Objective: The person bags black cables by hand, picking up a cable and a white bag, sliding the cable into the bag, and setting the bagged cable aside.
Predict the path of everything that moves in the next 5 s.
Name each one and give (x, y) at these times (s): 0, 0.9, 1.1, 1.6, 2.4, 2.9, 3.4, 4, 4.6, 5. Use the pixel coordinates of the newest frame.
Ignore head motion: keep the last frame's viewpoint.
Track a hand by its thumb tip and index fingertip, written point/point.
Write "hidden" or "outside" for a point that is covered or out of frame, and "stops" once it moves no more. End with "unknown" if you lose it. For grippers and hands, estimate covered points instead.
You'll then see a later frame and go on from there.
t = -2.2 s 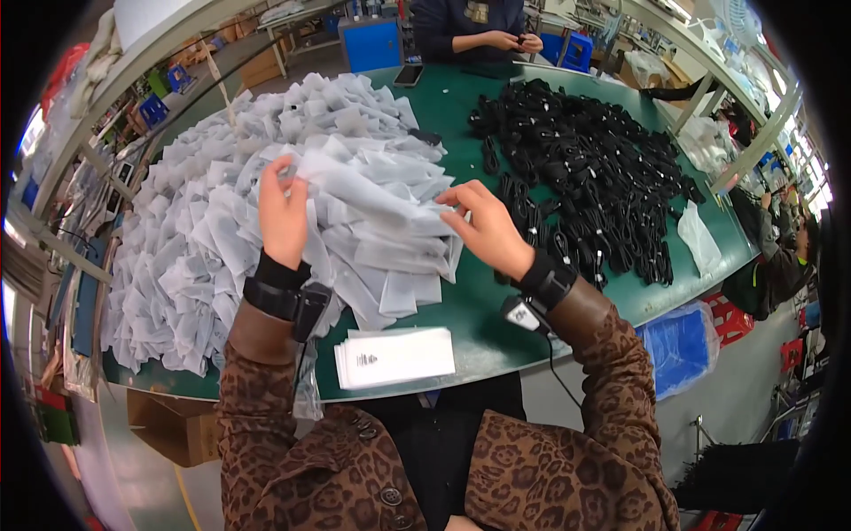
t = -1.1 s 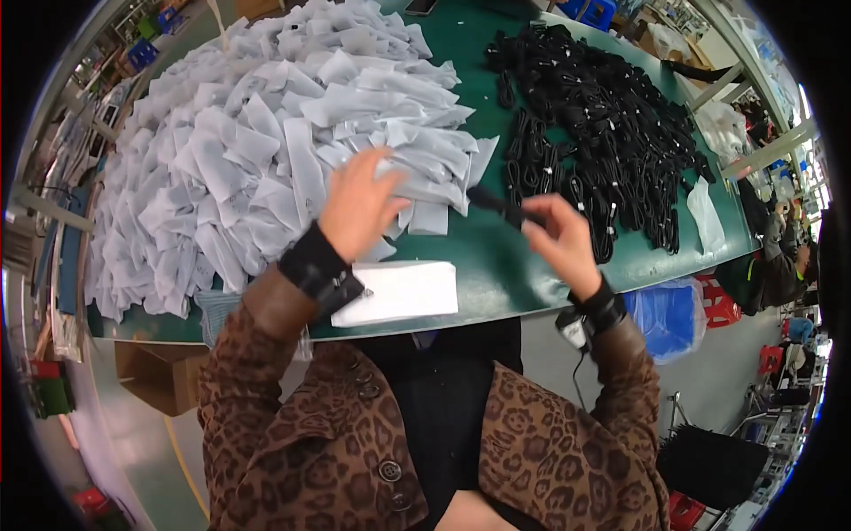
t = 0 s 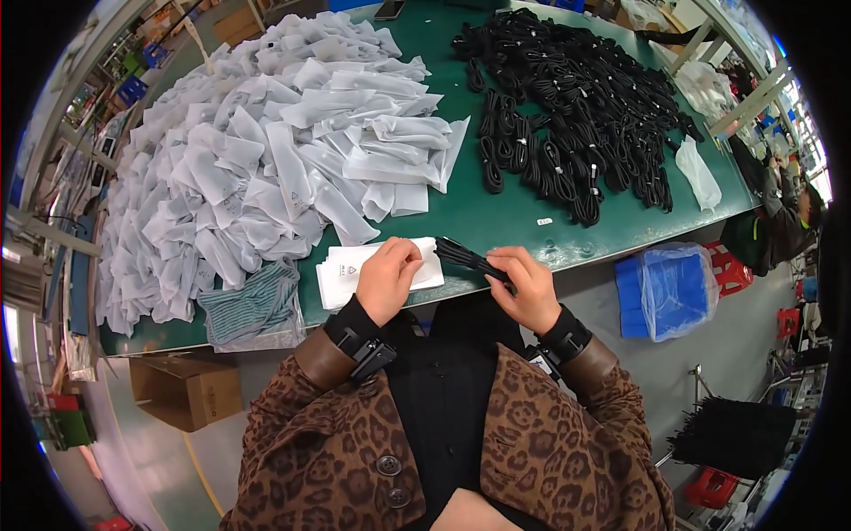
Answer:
coiled black cable: (472, 262) (461, 275) (460, 273) (397, 189) (418, 209) (393, 168) hidden hidden hidden hidden
small white bag: (380, 267) (375, 243) (383, 263) (403, 195) (416, 210) (391, 169) hidden hidden hidden hidden
coiled black cable: (491, 165) (491, 165) (491, 165) (491, 165) hidden hidden (496, 181) (466, 245) (454, 270) (459, 251)
small white bag: hidden hidden hidden (388, 269) (388, 269) (388, 269) (388, 269) (382, 267) (379, 265) (384, 248)
left hand: (416, 262)/(413, 258) (421, 271)/(420, 264) (426, 272)/(427, 266) (367, 171)/(370, 171) (409, 158)/(425, 163) (333, 126)/(358, 120) (421, 269)/(418, 255) (422, 261)/(417, 258) (427, 265)/(426, 263) (426, 254)/(424, 252)
right hand: (492, 277)/(495, 261) (482, 286)/(481, 267) (475, 282)/(469, 264) (461, 210)/(455, 185) (430, 189)/(423, 174) (462, 157)/(458, 152) (495, 199)/(498, 183) (477, 261)/(475, 235) (471, 277)/(457, 259) (461, 262)/(454, 239)

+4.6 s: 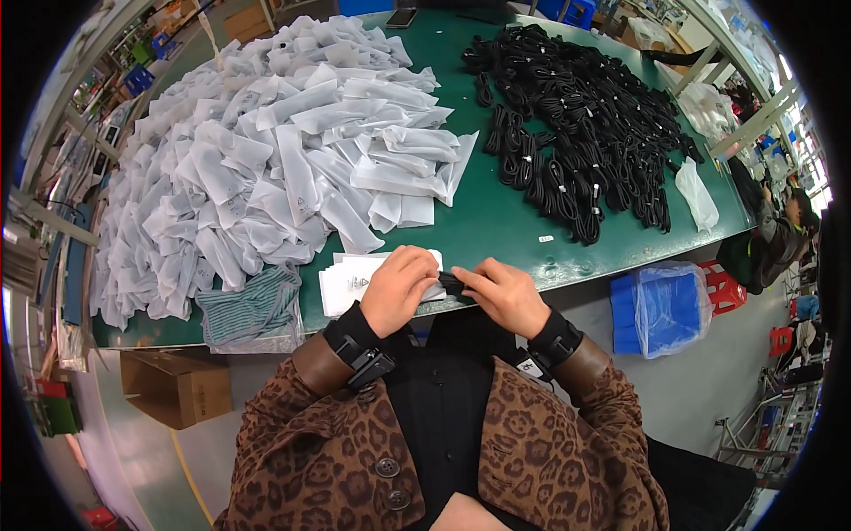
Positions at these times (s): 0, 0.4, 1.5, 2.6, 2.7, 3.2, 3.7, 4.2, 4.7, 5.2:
coiled black cable: (456, 284) (463, 265) hidden hidden hidden hidden hidden hidden hidden hidden
small white bag: (383, 276) (389, 260) hidden hidden hidden hidden hidden hidden hidden hidden
coiled black cable: hidden hidden (523, 151) (465, 282) (470, 279) (457, 247) (406, 217) hidden hidden hidden
small white bag: hidden hidden (384, 283) (383, 279) (385, 276) (392, 259) (403, 221) hidden hidden hidden
coiled black cable: hidden hidden hidden hidden hidden hidden hidden (490, 132) (493, 141) (481, 224)
left hand: (429, 277)/(428, 275) (429, 267)/(428, 265) (435, 293)/(429, 283) (425, 276)/(423, 273) (430, 278)/(429, 277) (423, 251)/(418, 250) (380, 181)/(389, 179) (380, 231)/(395, 168) (386, 227)/(402, 167) (381, 217)/(396, 176)
right hand: (472, 291)/(459, 273) (463, 276)/(457, 253) (513, 150)/(523, 138) (481, 289)/(475, 274) (476, 286)/(473, 269) (465, 265)/(467, 246) (443, 246)/(440, 204) (481, 158)/(478, 146) (485, 158)/(489, 153) (483, 236)/(484, 229)

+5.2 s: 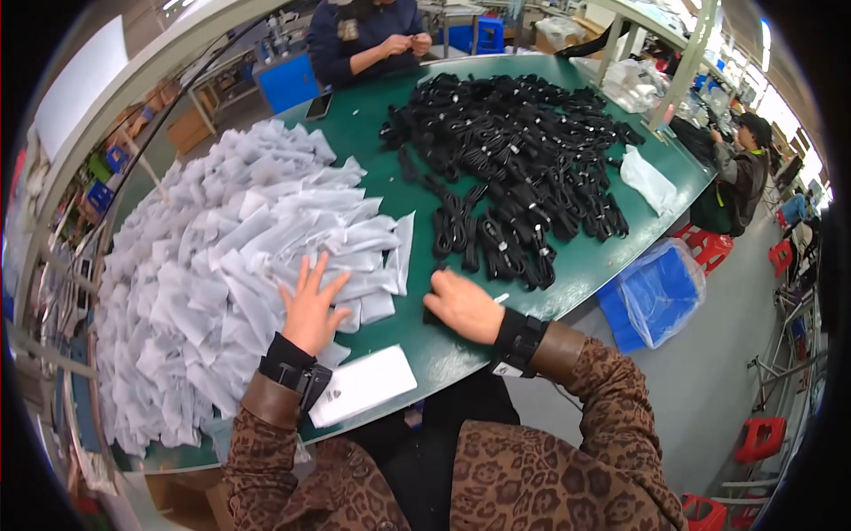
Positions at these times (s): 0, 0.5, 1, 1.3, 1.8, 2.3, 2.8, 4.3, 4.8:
coiled black cable: (436, 300) (457, 320) (438, 329) (429, 354) (429, 361) (419, 361) (394, 341) hidden hidden
small white bag: (364, 385) (364, 385) (359, 372) (352, 384) (352, 389) (372, 371) (400, 344) hidden hidden
coiled black cable: hidden hidden hidden hidden hidden hidden hidden (455, 312) (444, 342)
left hand: (343, 320)/(344, 278) (401, 373)/(393, 366) (393, 364)/(388, 362) (391, 369)/(386, 366) (391, 376)/(392, 372) (391, 364)/(391, 355) (355, 324)/(359, 326) (396, 381)/(390, 382) (393, 374)/(389, 372)
right hand: (441, 311)/(440, 304) (462, 329)/(458, 311) (446, 348)/(436, 326) (444, 361)/(427, 345) (436, 361)/(429, 357) (430, 370)/(414, 363) (398, 353)/(394, 326) (466, 328)/(467, 309) (462, 352)/(462, 341)

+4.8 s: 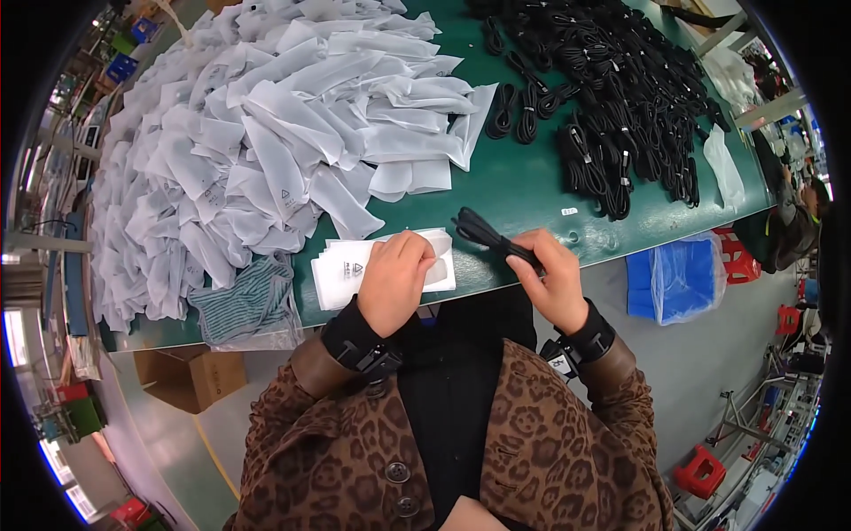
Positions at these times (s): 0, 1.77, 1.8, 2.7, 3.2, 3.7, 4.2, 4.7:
coiled black cable: (496, 242) (494, 255) (494, 255) (472, 266) (476, 248) (470, 246) (470, 243) (455, 247)
left hand: (427, 263)/(424, 261) (431, 264)/(425, 260) (430, 262)/(424, 260) (431, 260)/(431, 255) (421, 252)/(423, 245) stops
right hand: (513, 260)/(517, 247) (511, 271)/(514, 254) (512, 271)/(515, 254) (491, 260)/(487, 258) (494, 250)/(495, 248) (487, 258)/(485, 248) (486, 255)/(486, 232) (483, 261)/(476, 238)

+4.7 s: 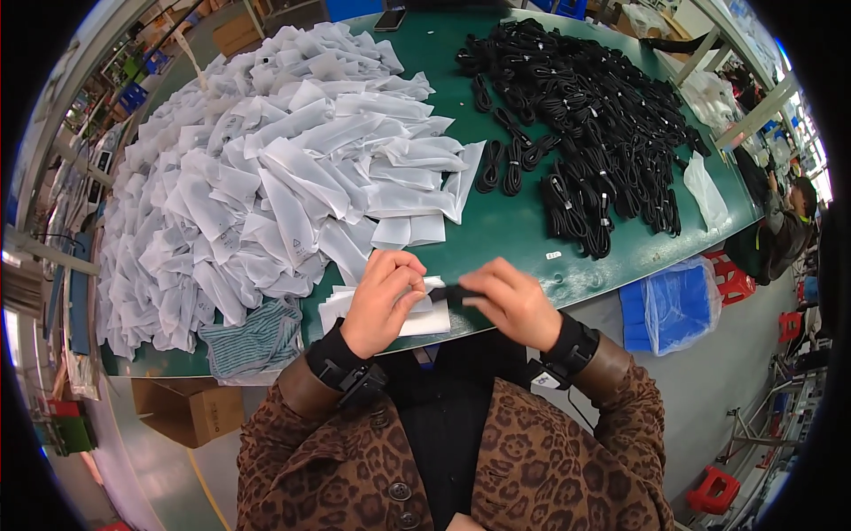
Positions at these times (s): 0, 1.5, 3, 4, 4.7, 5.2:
coiled black cable: (448, 292) (334, 148) hidden hidden hidden hidden
small white bag: (383, 299) (334, 148) hidden hidden hidden hidden
coiled black cable: (489, 166) (491, 172) (493, 186) (406, 234) (513, 233) (494, 257)
white bagged cable: (464, 177) (464, 177) (429, 126) hidden hidden hidden
left hand: (417, 294)/(415, 290) (320, 173)/(308, 145) (427, 151)/(402, 111) (353, 224)/(378, 173) (266, 346)/(255, 333) (276, 337)/(269, 337)
right hand: (474, 304)/(466, 284) (498, 170)/(491, 159) (504, 184)/(506, 172) (413, 240)/(407, 222) (512, 250)/(514, 230) (499, 271)/(499, 251)

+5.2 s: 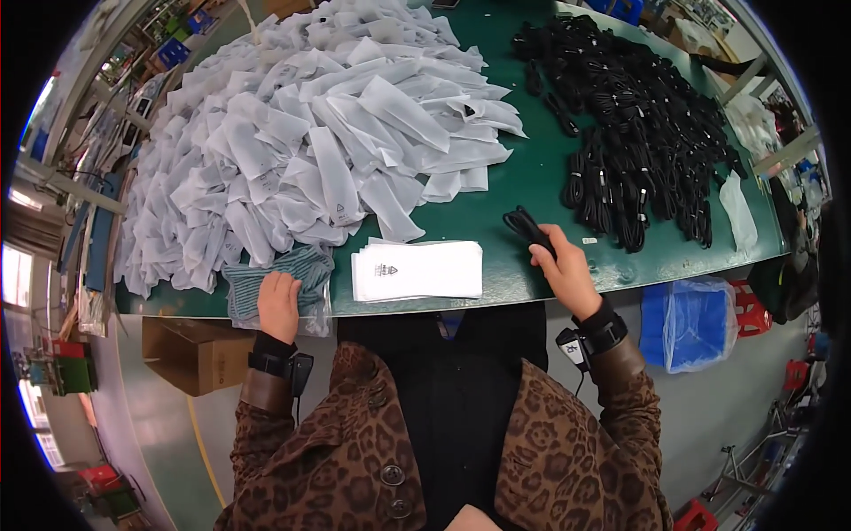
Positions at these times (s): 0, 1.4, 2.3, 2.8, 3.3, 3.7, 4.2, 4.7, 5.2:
coiled black cable: (531, 234) (495, 267) (491, 268) (468, 190) (398, 112) (429, 159) stops
small white bag: (420, 271) (418, 264) (426, 263) (466, 194) (398, 113) (429, 159) stops
coiled black cable: (574, 181) (574, 181) (574, 181) (574, 181) (553, 210) (542, 215) (517, 222) (494, 277) (502, 267)
small white bag: hidden hidden hidden (428, 268) (428, 268) (428, 268) (412, 256) (418, 271) (426, 261)
left hand: (299, 284)/(292, 283) (457, 260)/(455, 257) (465, 258)/(464, 253) (437, 148)/(445, 155) (374, 119)/(364, 96) (475, 280)/(473, 265) (460, 267)/(458, 262) (463, 267)/(459, 261) (479, 259)/(478, 255)
right hand: (534, 247)/(536, 227) (510, 282)/(502, 256) (499, 284)/(491, 261) (532, 219)/(534, 187) (547, 230)/(560, 221) (555, 239)/(554, 209) (528, 246)/(526, 219) (514, 288)/(503, 260) (504, 270)/(505, 247)

